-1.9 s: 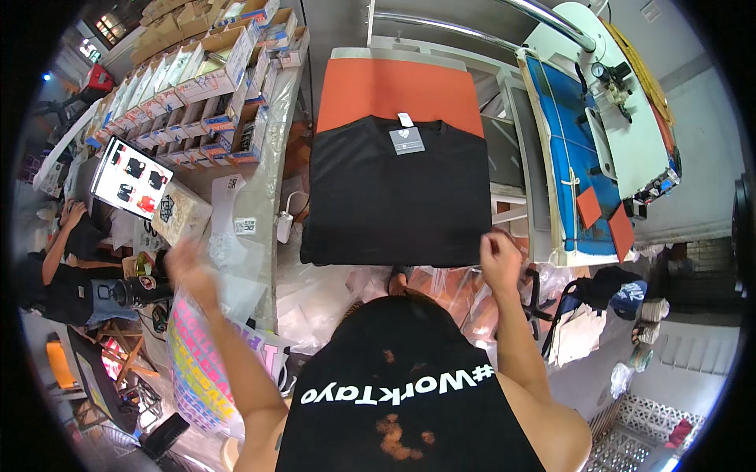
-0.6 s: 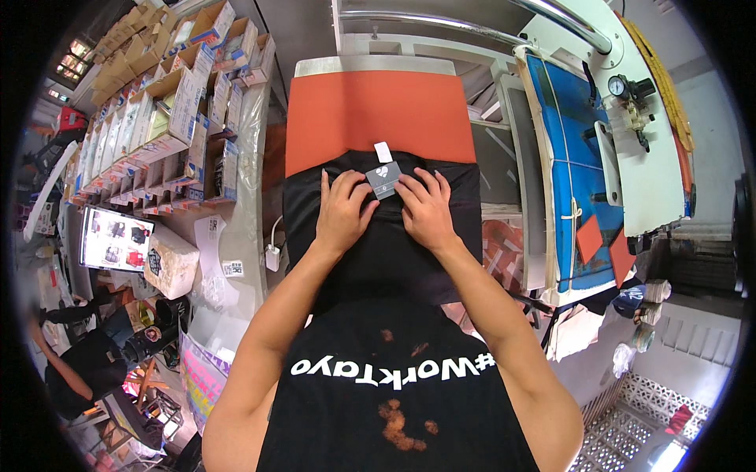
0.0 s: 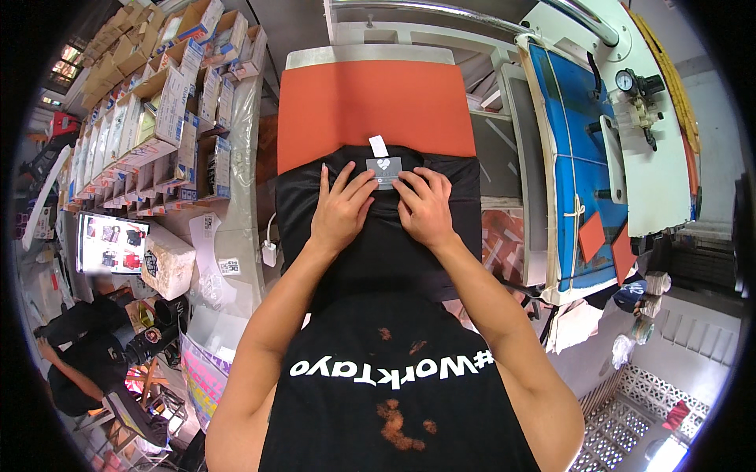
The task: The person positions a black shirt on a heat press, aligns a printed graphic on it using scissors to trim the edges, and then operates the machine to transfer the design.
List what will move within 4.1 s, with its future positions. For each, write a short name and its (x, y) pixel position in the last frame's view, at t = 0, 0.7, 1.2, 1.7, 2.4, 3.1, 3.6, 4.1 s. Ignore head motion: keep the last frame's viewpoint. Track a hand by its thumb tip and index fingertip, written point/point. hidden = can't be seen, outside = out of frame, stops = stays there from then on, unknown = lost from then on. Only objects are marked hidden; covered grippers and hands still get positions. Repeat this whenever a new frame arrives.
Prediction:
white and blue heat press head: (605, 159) (605, 159) (605, 159) (605, 159) (605, 159) (605, 159) (601, 152) (520, 172)
left hand: (369, 201)/(374, 183) (369, 199)/(375, 182) (368, 197)/(374, 181) (367, 197)/(373, 182) (369, 195)/(375, 182) (287, 207)/(285, 206) (270, 274)/(267, 271) (283, 324)/(278, 324)
right hand: (403, 200)/(398, 183) (402, 198)/(397, 183) (403, 194)/(402, 178) (402, 196)/(399, 184) (402, 194)/(402, 182) (598, 228)/(605, 225) (625, 224)/(634, 233) (538, 257)/(629, 247)

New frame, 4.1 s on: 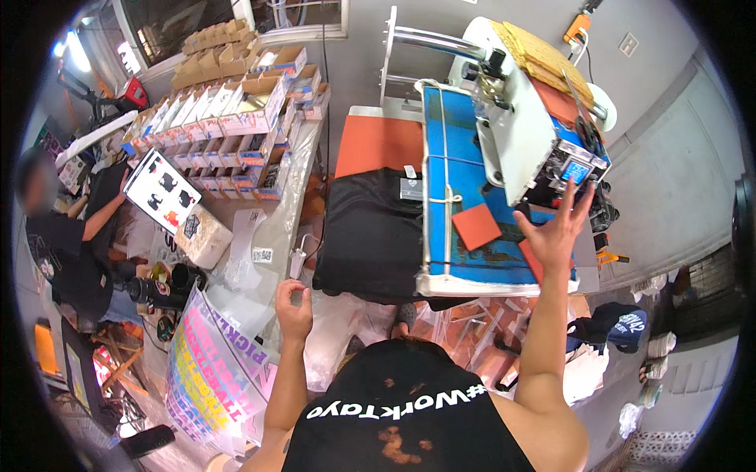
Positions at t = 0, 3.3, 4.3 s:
white and blue heat press head: (502, 171) (552, 236) (555, 252)
right hand: (520, 215)/(575, 178) (409, 227)/(405, 170) (405, 209)/(411, 180)

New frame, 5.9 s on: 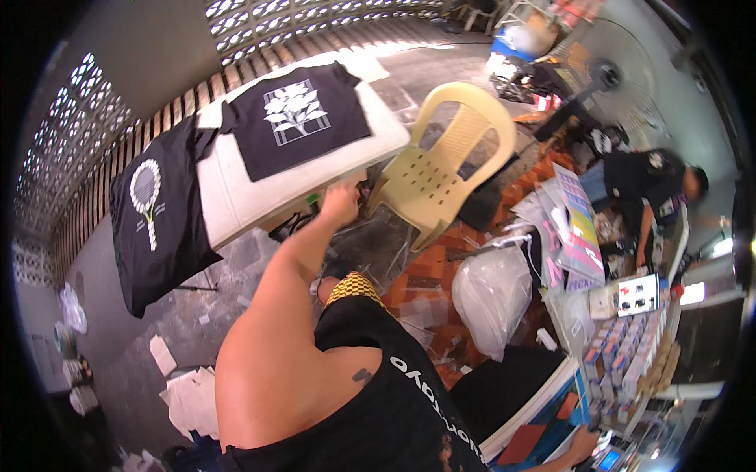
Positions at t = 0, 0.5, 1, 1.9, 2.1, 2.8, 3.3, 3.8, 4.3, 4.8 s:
plain black T-shirt: (496, 389) (496, 389) (496, 389) (496, 389) (496, 389) (496, 389) (496, 389) (496, 389) (496, 389) (510, 330)
white and blue heat press head: (573, 442) (574, 399) (574, 399) (574, 399) (574, 399) (574, 399) (563, 392) (546, 390) (521, 425) (480, 467)
black T-shirt with white flower print: (295, 116) (295, 116) (295, 116) (232, 109) (162, 105) (174, 190) stops
left hand: (349, 204)/(352, 201) (303, 162)/(299, 147) (245, 151)/(238, 167) (128, 116)/(125, 106) (64, 149)/(65, 139) (333, 197)/(344, 191) (318, 214)/(319, 213) (408, 175)/(408, 172) (418, 285)/(418, 290) (558, 345)/(559, 348)
right hand: (591, 419)/(599, 428) (431, 361)/(442, 360) (416, 254)/(420, 256) (285, 58)/(283, 55) (186, 47)/(186, 42) (452, 239)/(468, 233) (548, 359)/(567, 363) (552, 359)/(564, 369) (505, 408)/(502, 427) (472, 445)/(459, 461)

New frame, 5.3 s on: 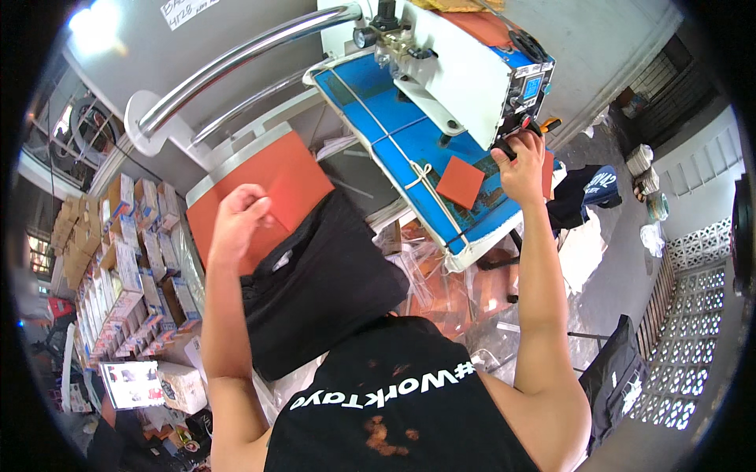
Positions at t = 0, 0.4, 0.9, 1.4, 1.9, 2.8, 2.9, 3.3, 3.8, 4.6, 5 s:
plain black T-shirt: (321, 289) (321, 289) (303, 295) (282, 316) (258, 253) (273, 249) (278, 248) (277, 253) (282, 259) (289, 260) (283, 251)
small gray neck label transfer: (281, 262) (281, 262) (281, 262) (261, 291) (215, 178) hidden hidden hidden (218, 175) (221, 174) (231, 169)
white and blue heat press head: (443, 118) (437, 118) (421, 100) stops
left hand: (271, 202)/(269, 199) (349, 220)/(354, 208) (224, 300)/(212, 288) (197, 340)/(193, 329) (144, 257)/(145, 254) (209, 284)/(203, 281) (237, 330)/(241, 328) (249, 370)/(252, 368) (250, 364)/(260, 359) (264, 372)/(267, 372) (202, 284)/(226, 274)
right hand: (491, 151)/(504, 141) (491, 146)/(503, 134) (363, 183)/(364, 161) (388, 202)/(382, 197) (318, 106)/(329, 102) (324, 192)/(333, 177) (363, 226)/(373, 226) (410, 251)/(405, 254) (403, 252)/(398, 257) (410, 264)/(403, 265) (332, 172)/(323, 189)

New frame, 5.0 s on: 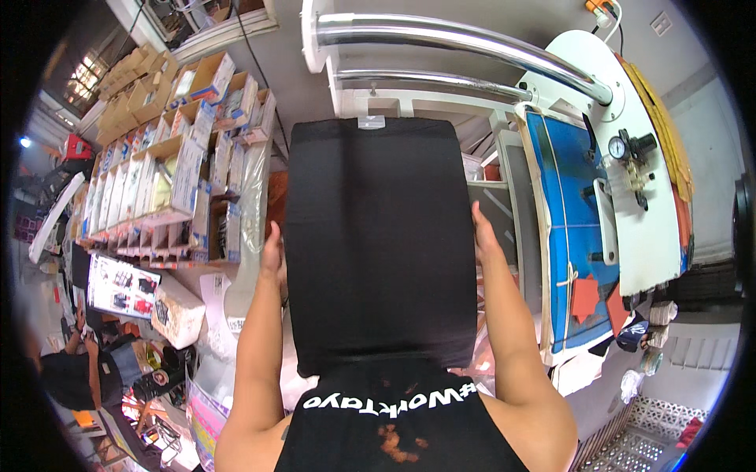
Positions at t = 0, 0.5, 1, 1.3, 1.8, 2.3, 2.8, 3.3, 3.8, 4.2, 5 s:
plain black T-shirt: (380, 242) (377, 241) (384, 235) (380, 241) (378, 256) (384, 254) (377, 257) stops
black-handled scissors: hidden hidden hidden hidden hidden hidden hidden hidden hidden (509, 226) (457, 339)
PICKLEBALL lettering transfer sheet: (206, 425) (206, 425) (206, 425) (206, 425) (206, 425) (206, 425) (206, 425) (226, 442) (221, 435) (159, 439) (321, 254)
left hand: (271, 225)/(303, 226) (263, 183)/(268, 177) (276, 178)/(285, 176) (286, 304)/(298, 308) (271, 338)/(274, 335) (284, 329)/(284, 325) (260, 347)/(258, 341) (228, 415)/(212, 416) (234, 416)/(219, 412) (170, 465)/(167, 461) (352, 264)/(342, 252)
right hand: (476, 202)/(451, 205) (475, 167)/(474, 167) (482, 171)/(474, 176) (478, 291)/(467, 293) (489, 310)/(483, 306) (482, 312)/(485, 311) (688, 219)/(692, 213) unknown

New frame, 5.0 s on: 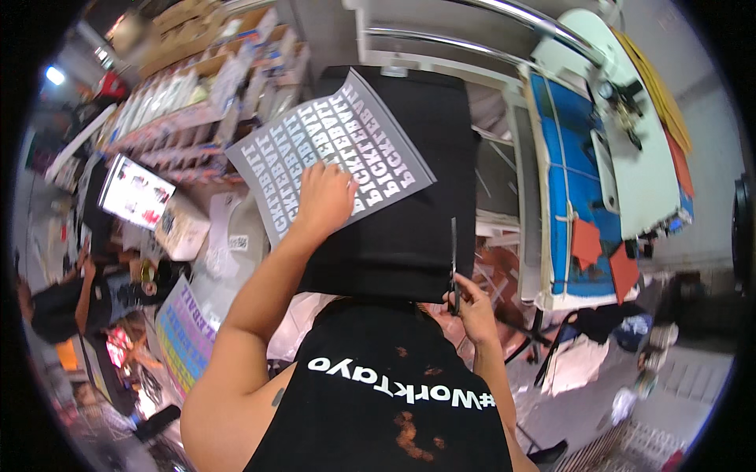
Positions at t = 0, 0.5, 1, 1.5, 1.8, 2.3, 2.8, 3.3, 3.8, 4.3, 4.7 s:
black-handled scissors: (455, 274) (433, 271) (428, 269) (432, 259) (432, 256) (437, 229) (441, 209) (446, 191) (482, 203) (424, 263) (424, 264)
PICKLEBALL lettering transfer sheet: (331, 159) (378, 164) (378, 165) (378, 171) (377, 173) (377, 178) (369, 179) (367, 182) (364, 170) (371, 155) (370, 157)
left hand: (358, 175)/(351, 165) (391, 229)/(400, 202) (418, 233)/(424, 224) (420, 235)/(425, 230) (420, 237)/(426, 232) (419, 244)/(426, 239) (417, 248)/(423, 244) (411, 255)/(417, 252) (380, 212)/(359, 184) (412, 228)/(420, 210) (415, 226)/(420, 222)
right hand: (448, 293)/(451, 273) (429, 283)/(429, 271) (423, 276)/(425, 265) (426, 264)/(426, 255) (426, 260)/(427, 251) (434, 238)/(432, 227) (439, 214)/(434, 210) (444, 191)/(439, 188) (472, 209)/(476, 201) (420, 273)/(419, 264) (418, 272)/(419, 262)

